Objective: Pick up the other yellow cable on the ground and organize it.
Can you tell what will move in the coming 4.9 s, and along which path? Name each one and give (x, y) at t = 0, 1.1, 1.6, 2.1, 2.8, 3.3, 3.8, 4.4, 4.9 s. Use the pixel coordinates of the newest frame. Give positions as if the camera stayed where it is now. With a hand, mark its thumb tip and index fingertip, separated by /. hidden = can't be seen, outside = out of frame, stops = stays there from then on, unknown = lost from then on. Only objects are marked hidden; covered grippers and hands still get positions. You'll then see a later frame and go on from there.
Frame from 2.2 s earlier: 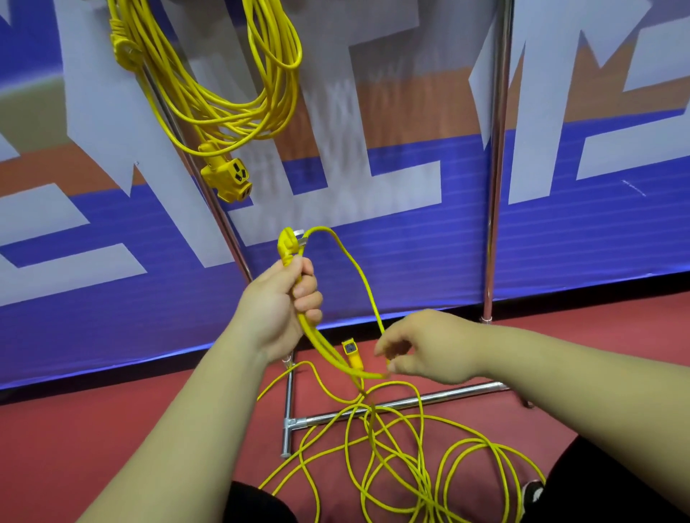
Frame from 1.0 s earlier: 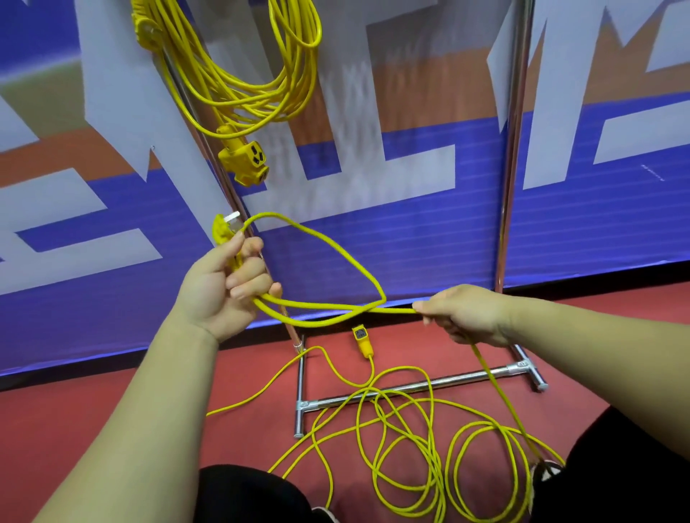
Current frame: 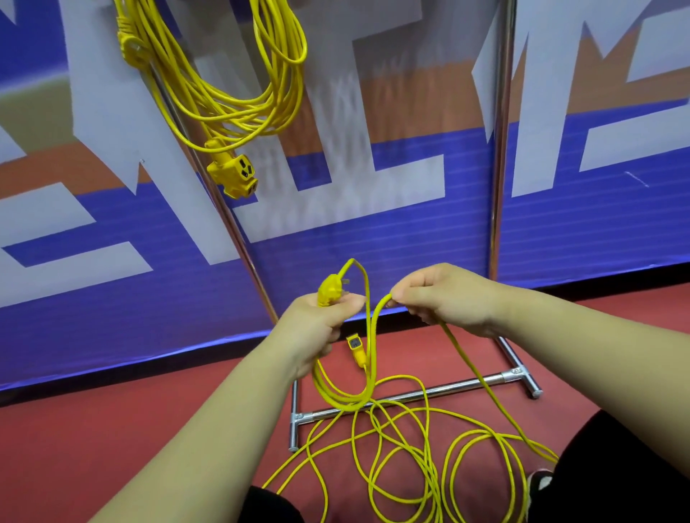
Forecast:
yellow extension cable: (367, 377) (292, 324) (291, 329) (306, 346) (346, 362) (368, 387) (401, 378) (345, 336) (320, 358)
left hand: (359, 299)/(361, 304) (248, 243)/(253, 247) (252, 252)/(253, 255) (268, 257)/(277, 266) (343, 283)/(331, 290) (403, 329)/(409, 322) (415, 322)/(410, 323) (303, 244)/(303, 254) (327, 294)/(319, 293)
right hand: (390, 293)/(389, 309) (432, 307)/(429, 321) (439, 311)/(438, 318) (440, 310)/(434, 317) (435, 293)/(434, 295) (414, 283)/(412, 283) (400, 271)/(403, 273) (369, 364)/(369, 367) (378, 342)/(381, 345)

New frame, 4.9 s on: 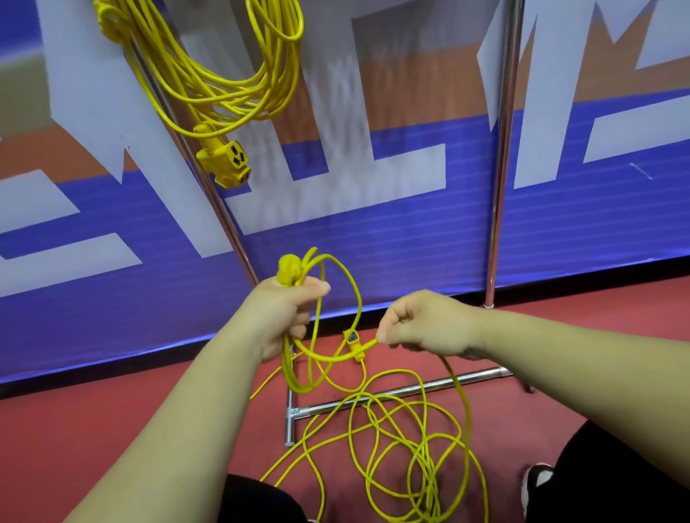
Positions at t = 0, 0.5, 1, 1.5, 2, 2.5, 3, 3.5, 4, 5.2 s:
yellow extension cable: (318, 356) (360, 369) (346, 357) (289, 333) (290, 341) (349, 361) (345, 357) (352, 341) (317, 326) (384, 375)
left hand: (326, 289)/(317, 288) (383, 325)/(371, 324) (306, 264)/(293, 268) (253, 247)/(249, 253) (267, 251)/(276, 255) (349, 271)/(353, 285) (377, 293)/(382, 281) (346, 264)/(344, 274) (293, 244)/(299, 249) (387, 296)/(397, 308)
right hand: (378, 340)/(381, 343) (379, 295)/(384, 295) (405, 279)/(397, 277) (421, 297)/(413, 300) (431, 317)/(433, 324) (421, 302)/(421, 308) (397, 282)/(403, 294) (408, 279)/(400, 285) (403, 284)/(390, 267) (411, 267)/(411, 268)

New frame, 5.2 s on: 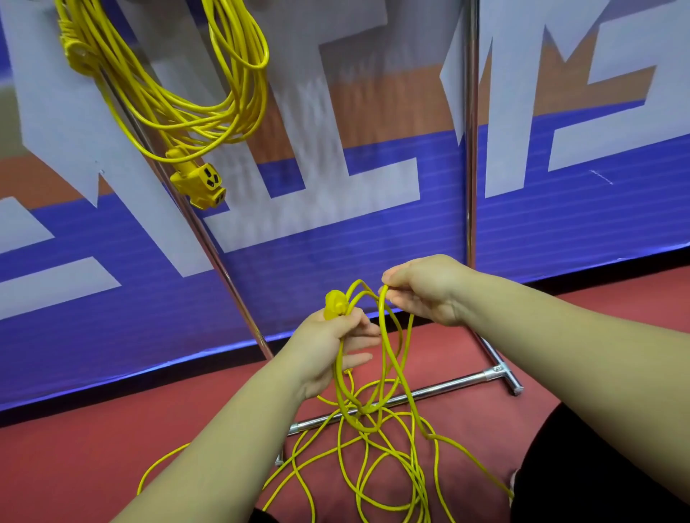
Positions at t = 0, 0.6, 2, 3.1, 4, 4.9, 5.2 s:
yellow extension cable: (361, 388) (364, 374) (282, 350) (286, 340) (248, 365) (326, 382) (337, 387)
left hand: (361, 310)/(371, 321) (360, 301)/(371, 311) (296, 286)/(276, 292) (242, 267)/(243, 267) (212, 277)/(215, 291) (346, 318)/(349, 319) (357, 332)/(357, 332)
right hand: (384, 280)/(384, 281) (379, 278)/(375, 269) (364, 319)/(360, 322) (397, 302)/(389, 310) (419, 300)/(416, 305) (385, 307)/(375, 305) (377, 311)/(372, 308)

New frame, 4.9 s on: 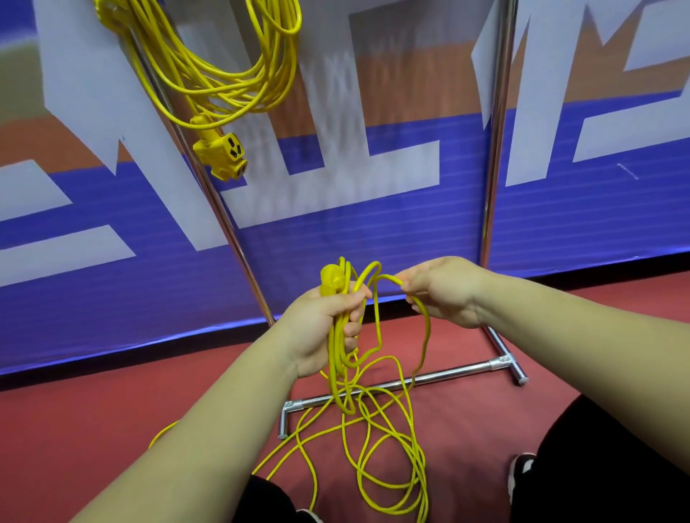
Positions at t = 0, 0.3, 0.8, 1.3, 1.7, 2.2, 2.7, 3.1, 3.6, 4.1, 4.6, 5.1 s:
yellow extension cable: (343, 356) (353, 362) (367, 366) (352, 334) (337, 310) (329, 314) (287, 306) (261, 311) (351, 347) (355, 347) (338, 339) (272, 321)
left hand: (367, 293)/(370, 295) (377, 309)/(377, 309) (393, 320)/(386, 315) (348, 275)/(347, 279) (315, 239)/(317, 246) (286, 230)/(289, 240) (238, 232)/(242, 241) (220, 244)/(221, 252) (341, 278)/(336, 289) (371, 295)/(355, 301) (317, 249)/(311, 259) (271, 252)/(261, 264)
right hand: (403, 288)/(394, 285) (396, 291)/(390, 287) (385, 284)/(395, 280) (387, 317)/(392, 319) (364, 337)/(364, 323) (350, 346)/(348, 341) (367, 326)/(372, 337) (392, 331)/(399, 338) (392, 266)/(400, 271) (381, 278)/(393, 280) (402, 299)/(405, 296) (408, 291)/(407, 292)

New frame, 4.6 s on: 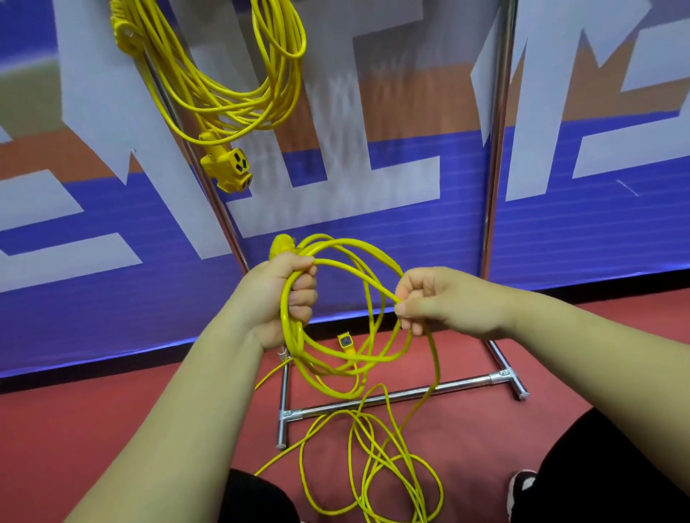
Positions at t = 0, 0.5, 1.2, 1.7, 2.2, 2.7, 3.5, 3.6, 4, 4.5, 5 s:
yellow extension cable: (334, 350) (271, 331) (347, 358) (355, 359) (384, 357) (342, 315) (296, 329) (305, 335) (347, 354) (352, 335) (302, 291)
left hand: (317, 262)/(310, 271) (272, 263)/(262, 275) (352, 298)/(353, 307) (377, 300)/(363, 307) (398, 314)/(381, 319) (324, 243)/(322, 256) (280, 254)/(280, 262) (291, 259)/(289, 268) (350, 286)/(351, 291) (335, 264)/(346, 274) (248, 218)/(255, 226)
right hand: (398, 312)/(401, 309) (404, 304)/(404, 305) (394, 280)/(399, 284) (399, 280)/(405, 286) (401, 271)/(404, 280) (372, 351)/(372, 343) (402, 292)/(402, 302) (402, 289)/(400, 296) (401, 279)/(387, 278) (376, 299)/(357, 296) (368, 342)/(373, 352)

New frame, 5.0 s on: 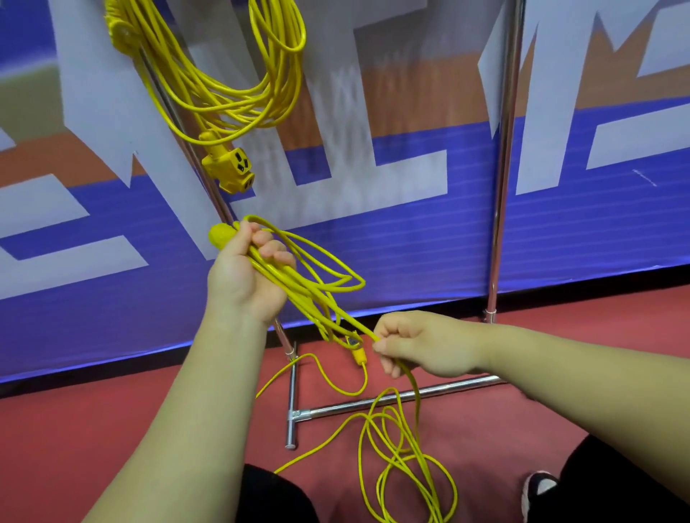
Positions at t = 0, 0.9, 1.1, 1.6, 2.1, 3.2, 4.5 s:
yellow extension cable: (307, 293) (349, 352) (359, 351) (373, 343) (346, 323) (276, 328) (353, 355)
left hand: (250, 219)/(257, 227) (361, 299)/(346, 310) (373, 299)/(355, 314) (386, 299)/(368, 311) (336, 262)/(323, 273) (251, 253)/(255, 257) (363, 301)/(374, 299)
right hand: (376, 344)/(381, 355) (394, 286)/(397, 292) (395, 285)/(397, 292) (395, 282)/(396, 287) (403, 283)/(399, 280) (409, 286)/(399, 285) (420, 285)/(412, 279)

